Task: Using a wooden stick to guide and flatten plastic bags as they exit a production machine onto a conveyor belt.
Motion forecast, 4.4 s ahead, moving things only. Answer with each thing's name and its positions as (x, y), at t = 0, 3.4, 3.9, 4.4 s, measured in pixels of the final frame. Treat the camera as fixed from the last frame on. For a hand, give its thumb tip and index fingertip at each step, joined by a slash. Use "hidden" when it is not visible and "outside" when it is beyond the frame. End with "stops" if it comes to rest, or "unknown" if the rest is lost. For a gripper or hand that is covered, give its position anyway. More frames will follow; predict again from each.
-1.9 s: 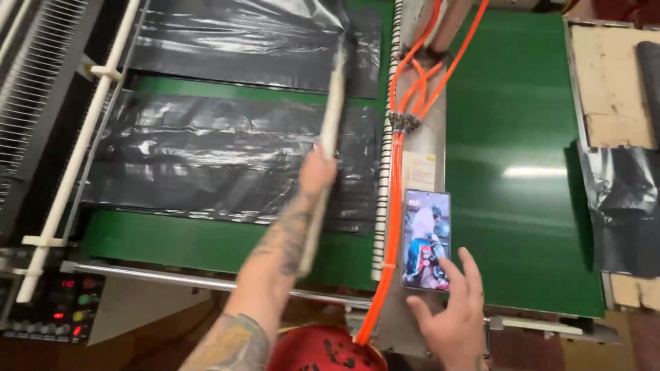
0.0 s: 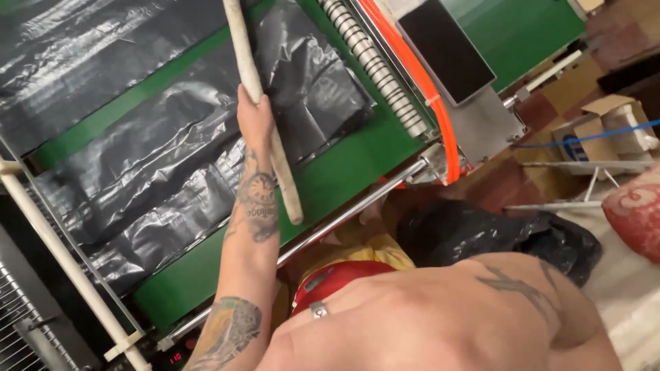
long pale wooden stick: (258, 103) (324, 56) (202, 113) (112, 168)
right hand: (68, 343)/(139, 252) (347, 111)/(343, 111) (265, 198)/(250, 178) (207, 221)/(194, 209)

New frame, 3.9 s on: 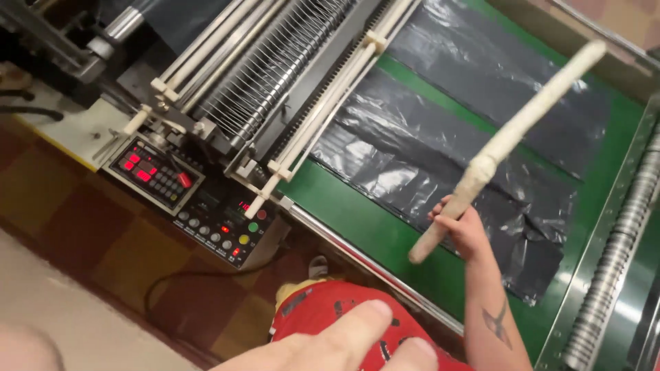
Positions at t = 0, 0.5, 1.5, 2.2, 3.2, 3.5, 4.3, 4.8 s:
long pale wooden stick: (497, 150) (434, 102) (499, 148) (420, 101) (410, 173) (381, 154) (373, 135) (483, 174)
right hand: (432, 221)/(442, 202) (405, 183)/(408, 168) (453, 240)/(460, 235) (393, 179)/(406, 166) (434, 313)/(449, 325) (431, 314)/(442, 323) (435, 315)/(445, 324) (434, 312)/(451, 325)

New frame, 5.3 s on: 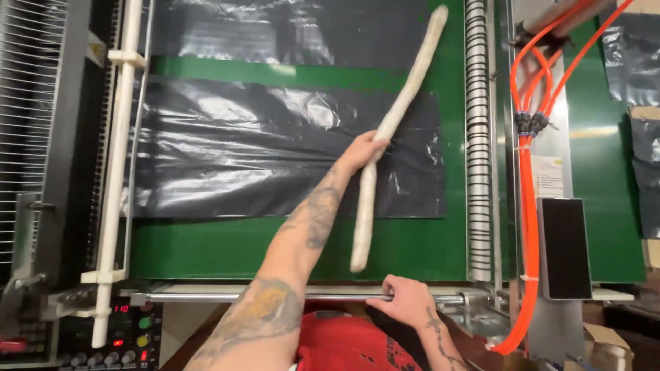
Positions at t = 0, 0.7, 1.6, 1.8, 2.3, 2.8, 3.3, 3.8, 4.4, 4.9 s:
long pale wooden stick: (384, 136) (233, 202) (252, 126) (365, 125) (285, 167) (146, 141) (312, 133) (276, 148) (135, 133) (272, 130)
left hand: (384, 142)/(383, 142) (226, 273)/(207, 248) (263, 126)/(244, 106) (368, 139)/(356, 115) (267, 211)/(262, 183) (176, 196)/(141, 170) (306, 132)/(292, 113) (271, 167)/(268, 143) (160, 182)/(125, 155) (282, 138)/(259, 119)
right hand: (369, 301)/(388, 298) (360, 238)/(377, 216) (365, 243)/(380, 221) (368, 244)/(382, 224) (371, 237)/(382, 223) (373, 235)/(382, 220) (375, 231)/(378, 220) (372, 234)/(380, 225) (370, 235)/(385, 217) (371, 239)/(383, 222)

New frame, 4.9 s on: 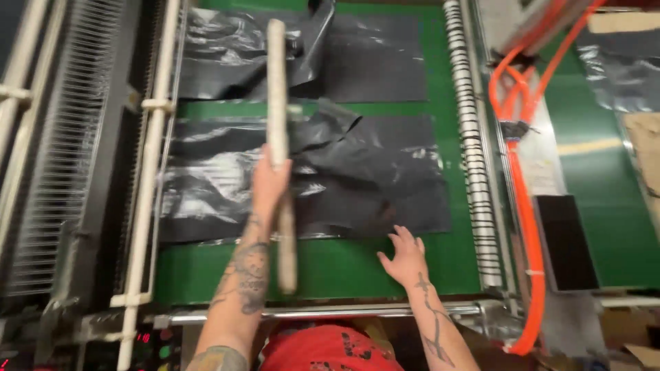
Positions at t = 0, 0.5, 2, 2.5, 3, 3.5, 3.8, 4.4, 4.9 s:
long pale wooden stick: (279, 155) (342, 151) (377, 117) (277, 131) (140, 151) (353, 158) (336, 164) (172, 171) (239, 152)
left hand: (289, 161)/(268, 146) (344, 158)/(334, 140) (370, 174)/(368, 150) unknown
right hand: (380, 253)/(390, 236) (380, 250)/(390, 240) (374, 251)/(377, 241) (372, 244)/(373, 229) (379, 245)/(387, 230) (380, 247)/(388, 234) (379, 249)/(390, 233) (373, 251)/(388, 229) (372, 252)/(384, 232)

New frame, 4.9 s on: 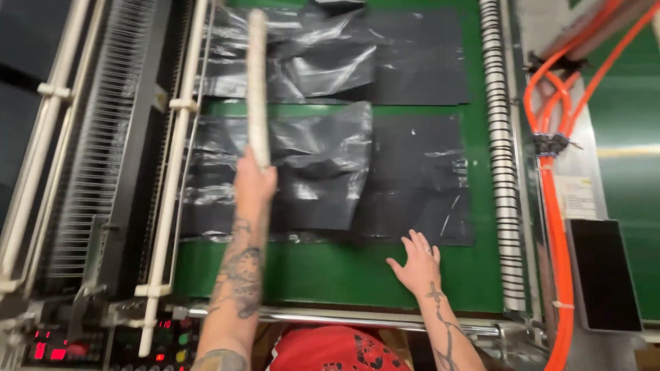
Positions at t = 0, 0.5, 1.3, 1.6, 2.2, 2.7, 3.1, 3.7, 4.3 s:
long pale wooden stick: (260, 153) (386, 177) (195, 189) (225, 167) (356, 200) (229, 224) (191, 185) (376, 182) (285, 226)
left hand: (274, 170)/(251, 146) (392, 194)/(378, 164) (220, 223)/(188, 207) (241, 186)/(217, 166) (357, 223)/(350, 194) (255, 258)/(231, 244) (211, 216)/(192, 202) (384, 181)/(374, 158) (287, 283)/(273, 257)
right hand: (389, 259)/(403, 239) (386, 257)/(399, 239) (382, 261)/(396, 237) (381, 263)/(394, 238) (387, 256)/(399, 234) (390, 246)/(406, 222) (390, 254)/(401, 230) (392, 246)/(404, 222) (388, 248)/(408, 220)

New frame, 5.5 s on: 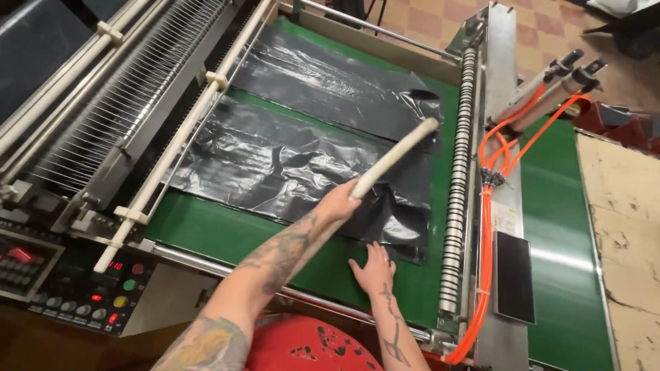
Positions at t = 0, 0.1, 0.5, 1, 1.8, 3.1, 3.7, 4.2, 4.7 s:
long pale wooden stick: (356, 194) (345, 194) (268, 190) (240, 193) (264, 189) (227, 213) (341, 162) (340, 175) (260, 208)
left hand: (362, 201)/(358, 176) (344, 209)/(345, 184) (246, 250)/(243, 224) (225, 256)/(213, 233) (227, 256)/(222, 236) (230, 233)/(216, 211) (342, 165)/(337, 151) (346, 173)/(349, 163) (246, 246)/(243, 222)
right hand: (350, 259)/(368, 245) (351, 258)/(368, 244) (356, 255)/(369, 244) (351, 252)/(370, 244) (360, 309)/(369, 331) (344, 325)/(369, 312) (333, 313)/(359, 317) (347, 289)/(359, 287) (347, 245)/(361, 232)

